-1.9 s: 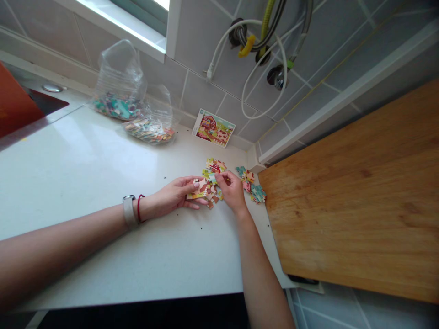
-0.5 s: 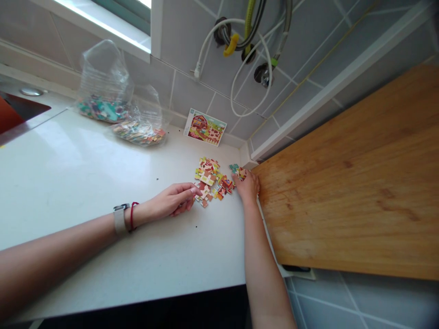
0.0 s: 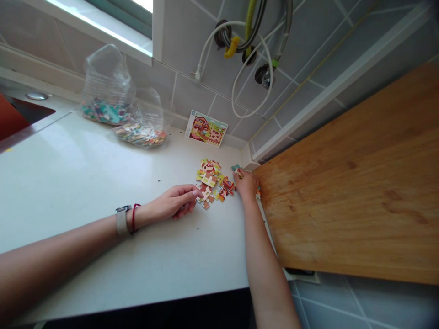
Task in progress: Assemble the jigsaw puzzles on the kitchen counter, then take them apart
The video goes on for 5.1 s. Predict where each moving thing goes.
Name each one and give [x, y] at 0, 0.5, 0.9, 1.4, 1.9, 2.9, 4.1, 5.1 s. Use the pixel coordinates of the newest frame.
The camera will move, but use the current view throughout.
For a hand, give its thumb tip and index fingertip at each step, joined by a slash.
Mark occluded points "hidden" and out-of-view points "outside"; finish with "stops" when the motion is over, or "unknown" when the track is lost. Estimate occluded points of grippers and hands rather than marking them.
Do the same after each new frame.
brown puzzle piece with yellow-green stripe: [240, 174] [247, 165] [210, 168] [186, 182] [194, 191] [213, 175] [207, 184] [207, 184]
left hand: [204, 192]/[197, 203] [203, 192]/[198, 200] [199, 188]/[198, 173] [199, 192]/[201, 188] [206, 204]/[202, 206] [202, 194]/[193, 188] [198, 207]/[197, 209] [199, 205]/[199, 207]
right hand: [236, 173]/[239, 169] [249, 168]/[244, 171] [217, 169]/[216, 167] [195, 179]/[196, 180] [198, 182]/[198, 185] [221, 172]/[214, 175] [214, 175]/[215, 178] [234, 175]/[238, 173]

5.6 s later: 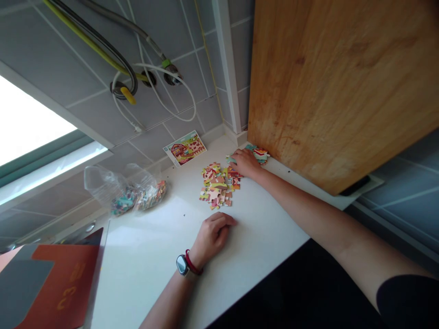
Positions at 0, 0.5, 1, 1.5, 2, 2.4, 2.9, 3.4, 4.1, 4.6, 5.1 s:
teal striped puzzle pieces: [260, 154] [251, 156] [255, 170] [247, 209] [247, 220] [246, 220] [251, 219] [249, 220] [253, 216] [258, 217] [253, 218]
pink puzzle piece: hidden hidden hidden hidden [251, 201] [260, 197] [271, 193] stops
left hand: [224, 228]/[238, 227] [224, 226]/[237, 227] [224, 224]/[236, 225] [234, 226]/[236, 213] [241, 230]/[241, 219] [251, 233]/[242, 211] [243, 230]/[244, 216] [257, 234]/[243, 215] [250, 228]/[245, 215] [252, 228]/[253, 214] [248, 226]/[248, 208]
right hand: [230, 163]/[231, 160] [247, 160]/[249, 150] [255, 174]/[250, 169] [249, 216]/[239, 208] [254, 217]/[238, 211] [255, 226]/[234, 210] [264, 225]/[253, 216] [263, 231]/[249, 216] [268, 217]/[259, 203] [265, 219]/[255, 206] [260, 228]/[253, 223]

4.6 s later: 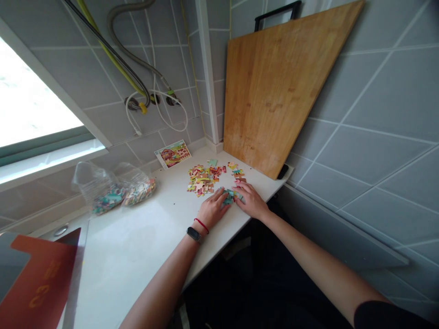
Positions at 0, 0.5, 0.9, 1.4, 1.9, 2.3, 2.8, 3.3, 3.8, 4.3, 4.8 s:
red and pale green puzzle pieces: hidden hidden hidden hidden hidden [209, 192] [210, 198] [198, 195] [201, 197] stops
left hand: [228, 204]/[229, 195] [225, 202]/[225, 190] [220, 202]/[222, 187] [230, 213]/[229, 198] [224, 202]/[229, 196] [206, 186]/[204, 182] [215, 191]/[210, 189] [199, 193]/[197, 191] [202, 195]/[201, 188] [207, 199]/[206, 192] [197, 193]/[196, 199]
right hand: [236, 197]/[230, 188] [233, 203]/[229, 201] [233, 205]/[228, 199] [237, 198]/[231, 193] [237, 198]/[231, 195] [237, 199]/[231, 195] [233, 201]/[226, 196] [230, 204]/[224, 200] [227, 188]/[223, 185] [241, 174]/[236, 172] [204, 188]/[196, 180]

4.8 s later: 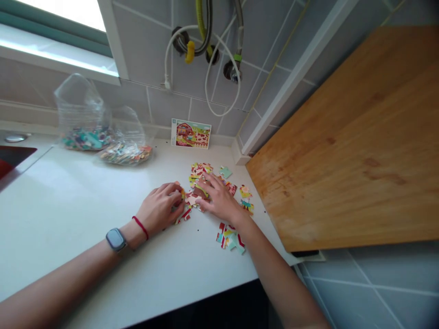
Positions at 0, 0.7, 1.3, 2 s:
red and pale green puzzle pieces: [182, 210] [180, 205] [178, 208] [171, 207]
left hand: [186, 202]/[180, 207] [190, 216]/[198, 199] [190, 210]/[193, 192] [176, 188]/[184, 193]
right hand: [198, 202]/[194, 184] [213, 190]/[210, 180] [222, 185]/[219, 174] [196, 223]/[197, 198]

